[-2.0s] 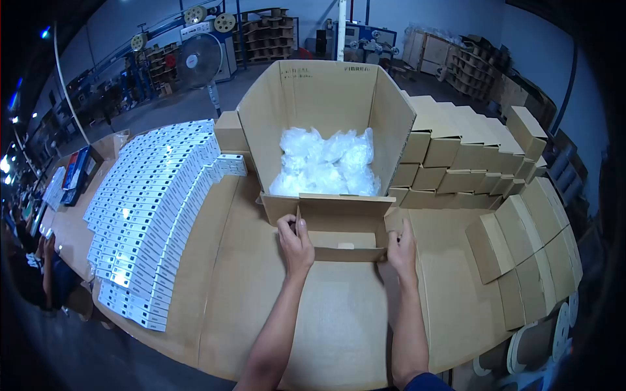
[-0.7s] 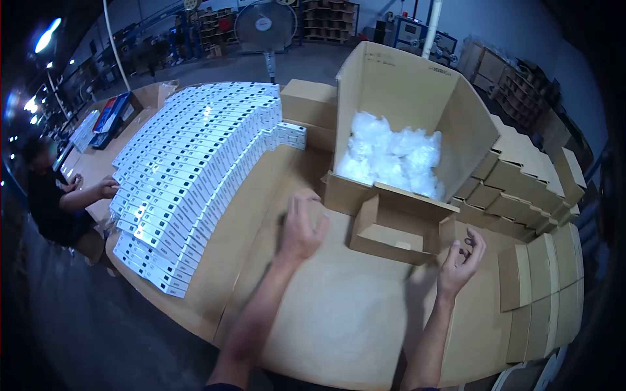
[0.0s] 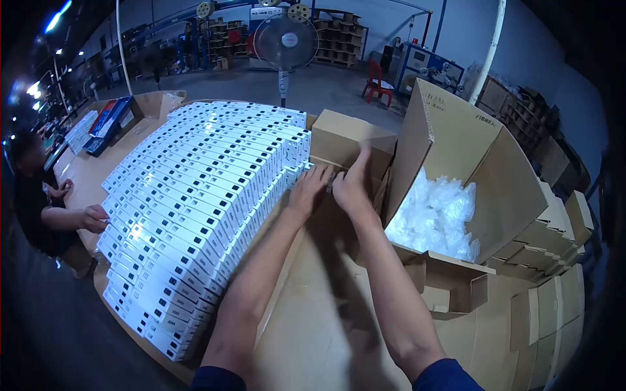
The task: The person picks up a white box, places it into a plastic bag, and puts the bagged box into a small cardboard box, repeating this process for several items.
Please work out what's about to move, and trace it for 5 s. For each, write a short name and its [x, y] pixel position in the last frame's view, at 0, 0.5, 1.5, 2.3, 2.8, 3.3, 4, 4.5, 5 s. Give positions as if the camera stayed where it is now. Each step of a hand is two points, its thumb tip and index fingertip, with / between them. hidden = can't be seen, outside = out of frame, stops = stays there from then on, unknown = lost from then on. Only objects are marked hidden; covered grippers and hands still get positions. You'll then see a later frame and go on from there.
white box with logo: [315, 171] [316, 192] [492, 189] [470, 333] [456, 383] [450, 374] [485, 367] [461, 373] [443, 378]
clear plastic bag: hidden hidden [439, 182] [435, 366] outside outside [418, 390] outside outside
left hand: [322, 185]/[330, 168] [305, 218]/[309, 207] [444, 188]/[442, 179] [415, 345]/[417, 344] outside [438, 368]/[436, 363] outside/[414, 387] outside/[413, 387] outside/[422, 382]
right hand: [344, 171]/[360, 140] [345, 208]/[359, 170] [483, 199]/[480, 187] [466, 354]/[456, 357] outside outside [482, 379]/[492, 371] [464, 388]/[463, 388] [460, 383]/[449, 378]

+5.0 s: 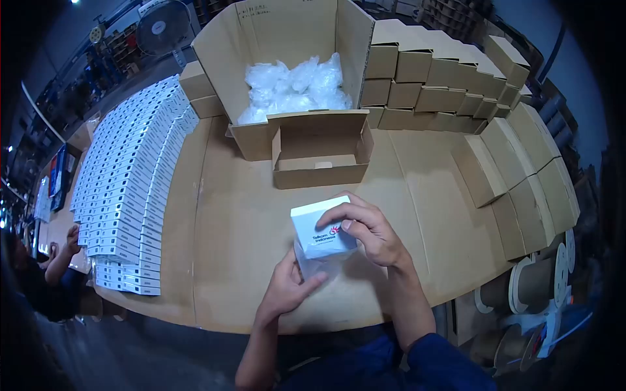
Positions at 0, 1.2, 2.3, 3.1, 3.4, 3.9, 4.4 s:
white box with logo: [324, 228] [311, 232] [309, 245] [289, 226] [288, 234] [302, 240] [338, 137]
clear plastic bag: [321, 259] [309, 255] [309, 241] [289, 221] [288, 228] [302, 240] [337, 135]
left hand: [322, 268]/[319, 242] [281, 245]/[289, 228] [277, 230]/[286, 229] [265, 215]/[282, 217] [264, 221]/[279, 221] [292, 247]/[296, 232] [280, 198]/[279, 166]
right hand: [347, 230]/[325, 225] [343, 236]/[340, 231] [315, 258]/[324, 223] [315, 232]/[308, 224] [305, 247]/[291, 231] [315, 250]/[309, 232] [347, 163]/[351, 154]

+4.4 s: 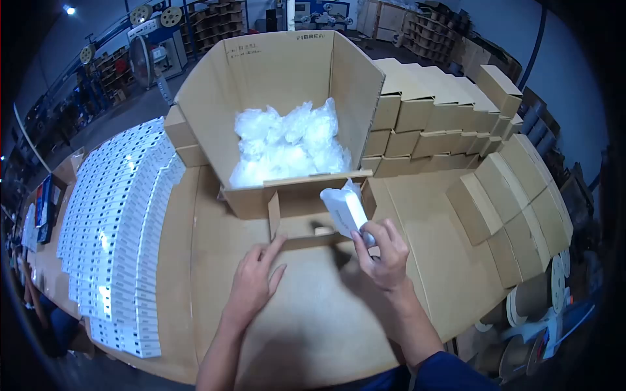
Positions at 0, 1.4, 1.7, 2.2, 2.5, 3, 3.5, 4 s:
white box with logo: [345, 211] [360, 208] stops
clear plastic bag: [344, 208] [360, 208] stops
white box with logo: hidden hidden hidden [104, 333] [109, 334] [142, 331] [301, 154] [327, 95]
left hand: [283, 268]/[280, 237] [278, 290]/[269, 253] [167, 350]/[139, 334] [118, 341]/[98, 324] [114, 342]/[101, 329] [151, 351]/[140, 348] [261, 174]/[256, 145] [277, 107]/[278, 105]
right hand: [354, 236]/[359, 230] [359, 226]/[371, 201] [226, 289]/[215, 249] [127, 321]/[98, 304] [131, 323]/[104, 307] [167, 341]/[157, 294] [310, 161]/[295, 156] [315, 111]/[313, 97]

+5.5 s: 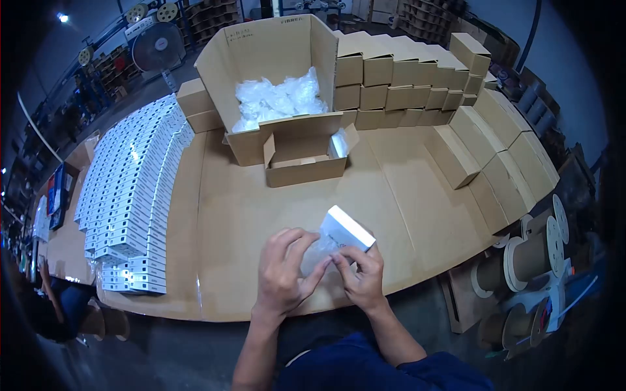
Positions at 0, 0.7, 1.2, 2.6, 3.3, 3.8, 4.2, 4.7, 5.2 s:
white box with logo: [346, 231] [355, 239] [336, 208] [308, 213] [290, 230] [296, 236] [295, 236] [300, 240] [295, 242]
clear plastic bag: [321, 256] [317, 259] [324, 251] [314, 252] [299, 253] [296, 247] [294, 232] [299, 238] [295, 237]
left hand: [322, 256]/[313, 242] [289, 253]/[261, 219] [320, 270]/[312, 250] [326, 269]/[312, 249] [277, 249]/[286, 237] [269, 242]/[278, 225] [262, 241]/[273, 222] [287, 243]/[294, 237] [277, 239]/[290, 239]
right hand: [331, 254]/[336, 251] [341, 264]/[344, 260] [344, 232]/[338, 228] [329, 222]/[318, 215] [321, 227]/[316, 205] [324, 231]/[322, 229] [313, 245]/[311, 223] [311, 243]/[306, 241] [311, 256]/[304, 243]

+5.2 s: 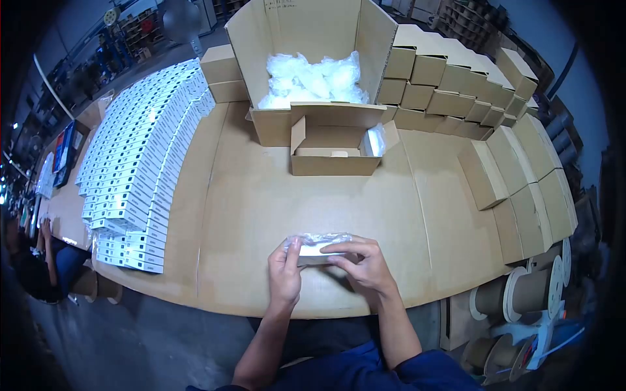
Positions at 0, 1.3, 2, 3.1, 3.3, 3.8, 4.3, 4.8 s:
white box with logo: [319, 252] [342, 160] [365, 136] [368, 143] stops
clear plastic bag: [319, 246] [340, 159] [366, 135] [369, 142] stops
white box with logo: hidden hidden hidden [107, 224] [109, 223] [117, 238] [160, 191] [340, 56]
left hand: [294, 239]/[309, 241] [296, 215]/[283, 175] [299, 199]/[293, 157] [126, 243]/[107, 223] [127, 240]/[110, 219] [122, 246]/[116, 234] [174, 220]/[164, 215] [297, 84]/[301, 73]
right hand: [330, 264]/[325, 249] [365, 180]/[367, 173] [367, 144]/[372, 137] [149, 219]/[124, 198] [138, 215]/[110, 192] [135, 217]/[111, 196] [183, 195]/[179, 168] [341, 69]/[331, 67]

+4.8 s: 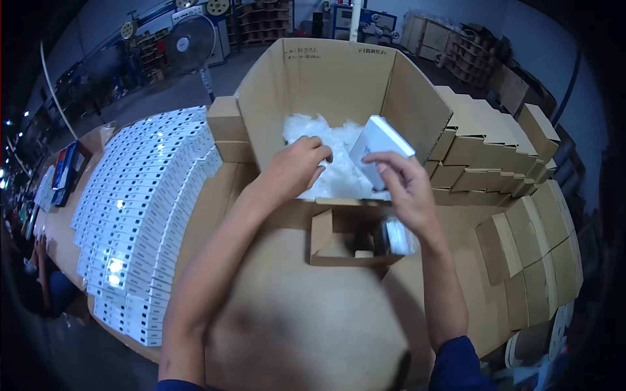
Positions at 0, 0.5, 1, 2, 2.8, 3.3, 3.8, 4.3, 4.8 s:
white box with logo: [381, 152] [394, 124] [366, 117] [378, 121] [399, 267] [362, 345] [357, 348] [368, 352] [369, 355]
clear plastic bag: hidden [342, 130] [332, 130] [335, 120] [357, 263] [327, 367] [319, 365] [336, 380] [335, 370]
left hand: [322, 172]/[328, 158] [331, 128]/[327, 118] [318, 116]/[307, 120] [304, 109]/[298, 108] [317, 226]/[318, 228] [289, 348]/[296, 347] [285, 348]/[280, 336] [331, 362]/[330, 362] [329, 352]/[323, 348]
right hand: [381, 167]/[368, 162] [374, 144]/[377, 127] [350, 130]/[359, 133] [364, 122]/[367, 136] [362, 287]/[367, 289] [346, 361]/[344, 349] [342, 362]/[345, 358] [348, 367]/[353, 362] [351, 372]/[357, 367]

